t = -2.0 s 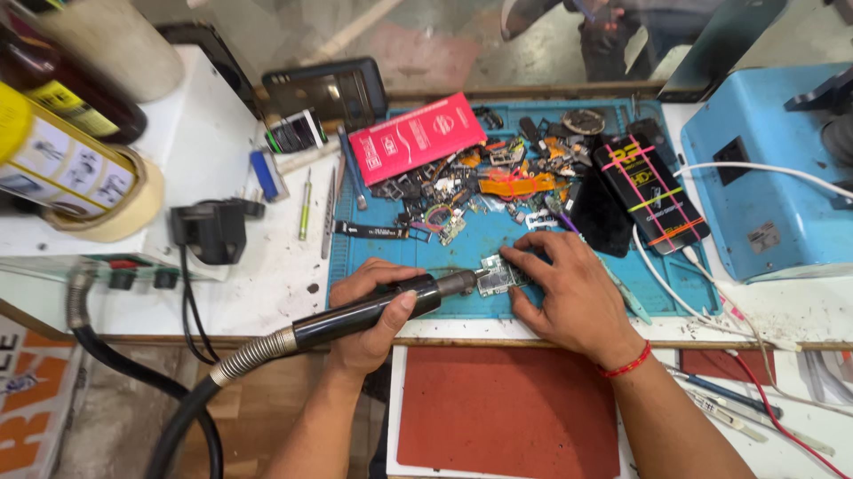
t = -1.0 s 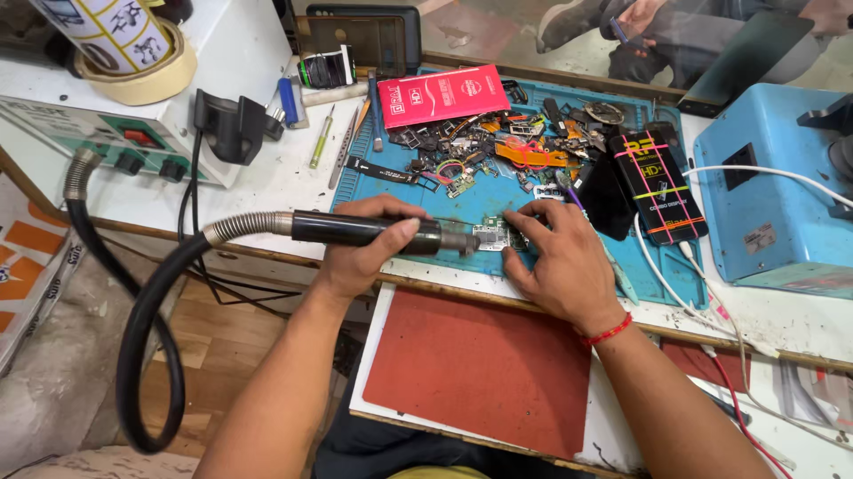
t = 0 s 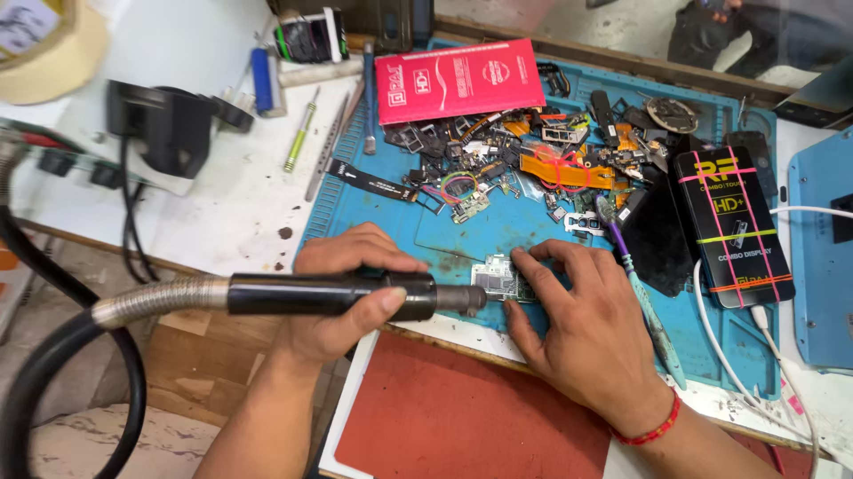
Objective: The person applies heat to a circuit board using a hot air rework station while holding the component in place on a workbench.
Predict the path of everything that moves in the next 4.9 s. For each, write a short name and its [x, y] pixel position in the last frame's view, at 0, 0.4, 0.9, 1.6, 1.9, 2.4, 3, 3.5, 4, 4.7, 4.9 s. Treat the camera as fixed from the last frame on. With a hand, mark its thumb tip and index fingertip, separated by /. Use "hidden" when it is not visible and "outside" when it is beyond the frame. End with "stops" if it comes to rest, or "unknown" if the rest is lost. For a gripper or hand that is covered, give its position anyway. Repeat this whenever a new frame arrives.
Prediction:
black hot air gun wand: [353, 295] [335, 287] [359, 288] [356, 287] [362, 280] [356, 265] [358, 268] [345, 271] [347, 266] [352, 261] [356, 277]
left hand: [397, 302]/[409, 273] [381, 279]/[394, 253] [404, 288]/[414, 264] [392, 290]/[407, 269] [405, 269]/[411, 250] [397, 257]/[400, 233] [401, 272]/[413, 246] [388, 260]/[392, 236] [386, 256]/[396, 242] [387, 248]/[401, 239] [397, 266]/[405, 248]
right hand: [512, 309]/[518, 253] [510, 307]/[517, 252] [515, 306]/[520, 254] [533, 295]/[518, 245] [537, 297]/[521, 247] [528, 296]/[518, 243] [520, 287]/[511, 233] [529, 286]/[514, 237] [523, 294]/[513, 244] [518, 293]/[520, 236] [517, 297]/[509, 246]

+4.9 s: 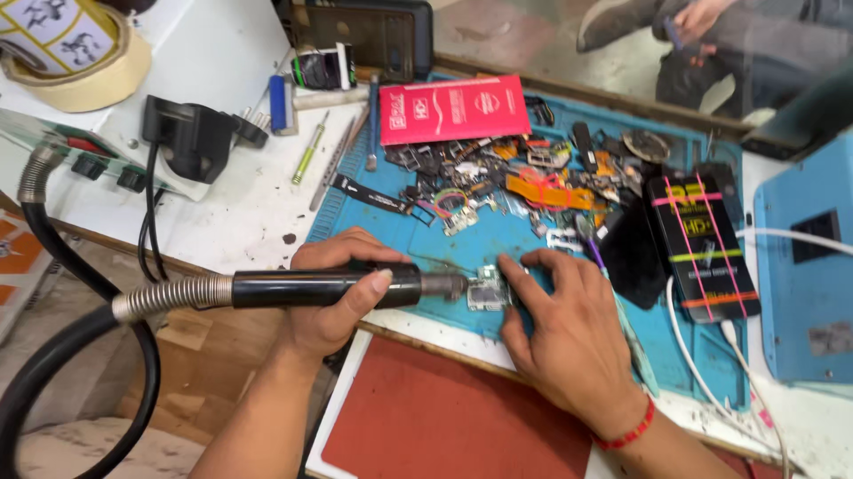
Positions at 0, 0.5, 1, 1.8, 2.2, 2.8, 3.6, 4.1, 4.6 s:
black hot air gun wand: [346, 287] [350, 274] [347, 278] [353, 293] [344, 295] [344, 281] [343, 293] [329, 291] [340, 298]
left hand: [388, 278]/[397, 259] [395, 271]/[401, 249] [391, 269]/[395, 249] [394, 305]/[408, 272] [388, 303]/[401, 275] [386, 281]/[397, 257] [385, 295]/[397, 271] [370, 280]/[380, 261] [380, 295]/[393, 271]

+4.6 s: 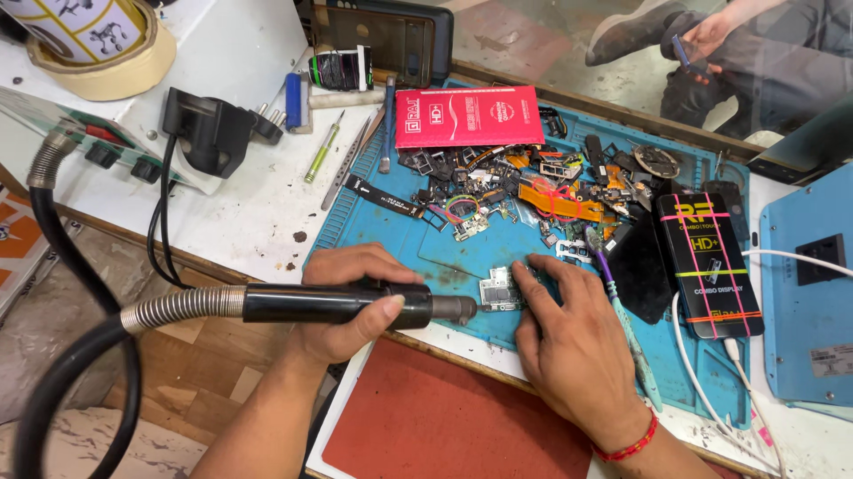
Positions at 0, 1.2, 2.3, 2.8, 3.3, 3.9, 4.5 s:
black hot air gun wand: [357, 306] [355, 299] [369, 302] [367, 295] [365, 288] [364, 290] [356, 287]
left hand: [399, 305]/[409, 282] [396, 301]/[409, 277] [407, 312]/[421, 279] [408, 300]/[420, 277] [406, 283]/[408, 256] [405, 290]/[410, 264] [398, 279]/[403, 259]

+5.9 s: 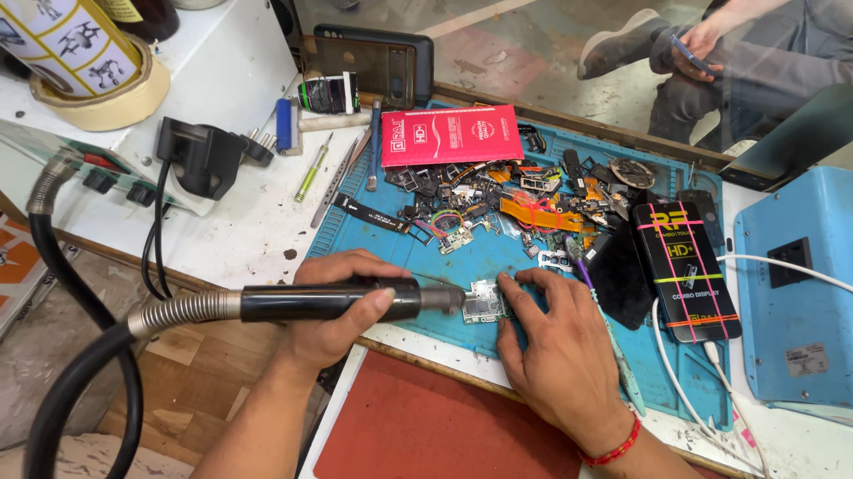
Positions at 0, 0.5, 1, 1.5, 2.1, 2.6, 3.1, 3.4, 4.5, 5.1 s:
black hot air gun wand: [350, 301] [348, 299] [347, 296] [348, 304] [346, 300] [349, 305] [347, 303] [350, 315] [340, 306] [346, 319]
left hand: [390, 295]/[398, 278] [386, 290]/[393, 272] [386, 285]/[391, 265] [386, 303]/[396, 281] [385, 292]/[390, 271] [390, 303]/[398, 277] [384, 308]/[395, 286] [389, 322]/[400, 295] [373, 305]/[385, 281] [381, 320]/[392, 289]

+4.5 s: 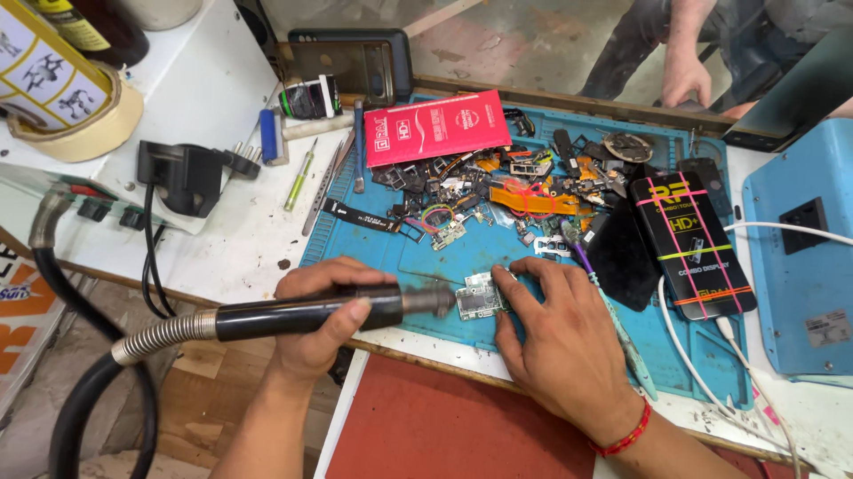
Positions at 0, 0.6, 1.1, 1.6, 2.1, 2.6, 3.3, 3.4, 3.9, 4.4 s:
black hot air gun wand: [333, 311] [339, 324] [339, 319] [339, 320] [352, 304] [331, 309] [334, 319] [326, 317] [327, 303] [342, 312]
left hand: [365, 308]/[378, 282] [374, 323]/[384, 290] [378, 315]/[383, 285] [374, 321]/[385, 291] [385, 300]/[391, 276] [364, 298]/[371, 273] [368, 319]/[382, 294] [359, 313]/[374, 288] [365, 288]/[371, 272] [385, 308]/[385, 275]

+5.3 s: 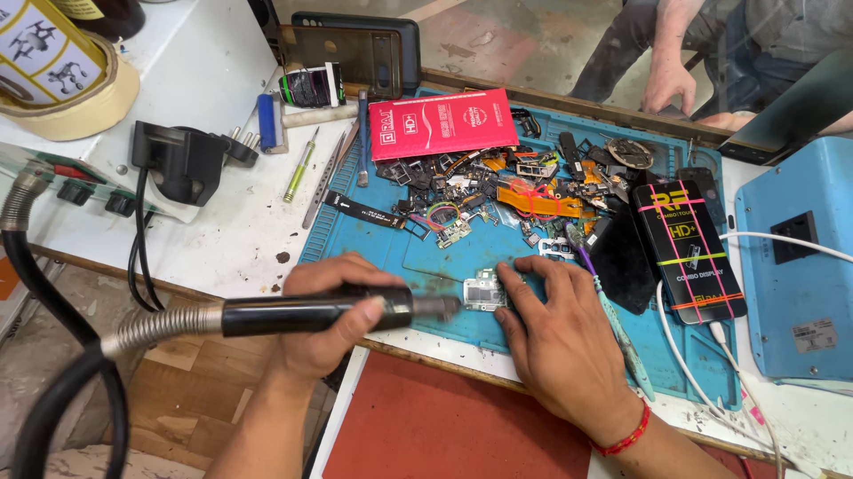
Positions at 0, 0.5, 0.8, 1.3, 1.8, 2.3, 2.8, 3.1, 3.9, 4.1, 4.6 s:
black hot air gun wand: [340, 311] [340, 316] [344, 316] [348, 309] [353, 304] [351, 299] [353, 318] [357, 313] [359, 315] [357, 313] [352, 302]
left hand: [379, 308]/[389, 287] [380, 317]/[393, 295] [383, 321]/[397, 293] [387, 308]/[397, 282] [393, 304]/[398, 273] [389, 297]/[393, 266] [392, 325]/[405, 292] [398, 319]/[405, 286] [395, 319]/[405, 289] [394, 317]/[402, 288] [384, 303]/[395, 274]

